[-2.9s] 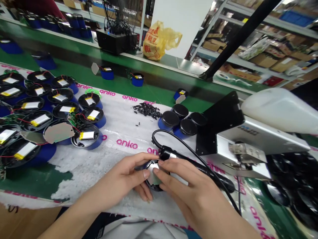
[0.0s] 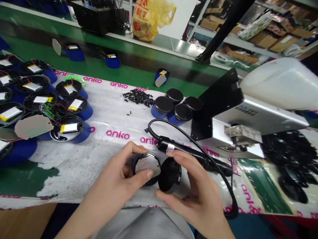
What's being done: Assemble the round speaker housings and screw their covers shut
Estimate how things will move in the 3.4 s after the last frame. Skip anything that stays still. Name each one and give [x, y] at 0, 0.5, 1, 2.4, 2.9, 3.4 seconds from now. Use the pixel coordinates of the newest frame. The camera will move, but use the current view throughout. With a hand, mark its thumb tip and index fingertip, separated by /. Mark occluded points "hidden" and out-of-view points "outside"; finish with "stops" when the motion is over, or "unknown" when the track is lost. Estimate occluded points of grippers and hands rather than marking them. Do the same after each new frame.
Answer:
round blue speaker housing with circuit board: [147, 169] [146, 169] [142, 172] hidden [181, 151] [183, 152]
round black cover: [170, 175] [170, 178] [147, 172] hidden [182, 151] [184, 152]
black electric screwdriver: [195, 157] [195, 157] [195, 157] [278, 163] outside hidden
left hand: [154, 168]/[145, 158] [154, 168]/[145, 158] [141, 167]/[147, 154] unknown
right hand: [165, 187]/[174, 160] [165, 189]/[168, 166] [147, 189]/[140, 157] outside/[263, 142] unknown

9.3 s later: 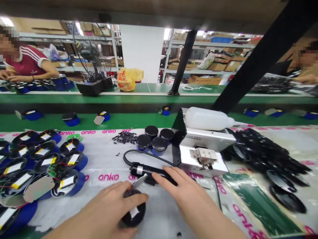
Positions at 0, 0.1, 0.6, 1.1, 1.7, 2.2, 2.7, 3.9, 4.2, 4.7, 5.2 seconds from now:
round blue speaker housing with circuit board: [133, 209] [139, 210] [135, 216] [141, 224] [140, 223] [140, 221] [139, 220] [138, 216] [136, 218] [130, 216] [131, 219]
white plastic glue bottle: [209, 119] [209, 119] [214, 156] [224, 219] [223, 226] [211, 153] [205, 117] [209, 119] stops
small black plastic piece: hidden hidden hidden hidden hidden hidden hidden hidden [117, 154] [110, 207] [110, 211]
left hand: [131, 228]/[151, 205] [137, 224]/[153, 197] [136, 238]/[146, 200] outside/[141, 203] outside/[140, 204] unknown
right hand: [179, 189]/[155, 176] [186, 179]/[167, 169] unknown

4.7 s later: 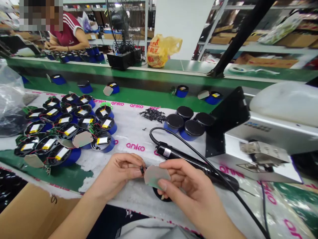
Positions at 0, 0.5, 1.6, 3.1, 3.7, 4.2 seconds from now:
small black plastic piece: [142, 171] [143, 174] [151, 171] hidden hidden hidden
left hand: [145, 175]/[140, 167] [146, 178]/[142, 171] [154, 176]/[150, 169] [167, 194]/[170, 167] [164, 185]/[168, 169] [161, 186]/[167, 166]
right hand: [158, 180]/[157, 170] [159, 182]/[154, 172] [168, 183]/[158, 174] [178, 205]/[172, 182] [168, 199]/[161, 186] [174, 201]/[160, 190]

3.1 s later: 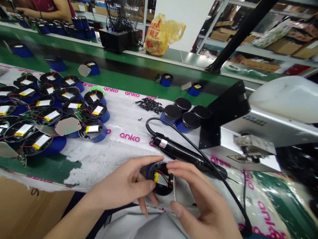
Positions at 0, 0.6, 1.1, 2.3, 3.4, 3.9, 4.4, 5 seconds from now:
round black cover: hidden hidden hidden hidden outside [224, 204] [182, 182] [196, 191]
left hand: [163, 185]/[165, 158] [160, 175]/[163, 160] [157, 177]/[163, 157] [162, 169]/[166, 158] unknown
right hand: [173, 195]/[169, 173] [164, 189]/[157, 177] [169, 191]/[155, 180] [166, 183]/[161, 163] outside outside/[211, 196] [176, 193]/[181, 159] [197, 215]/[196, 217]

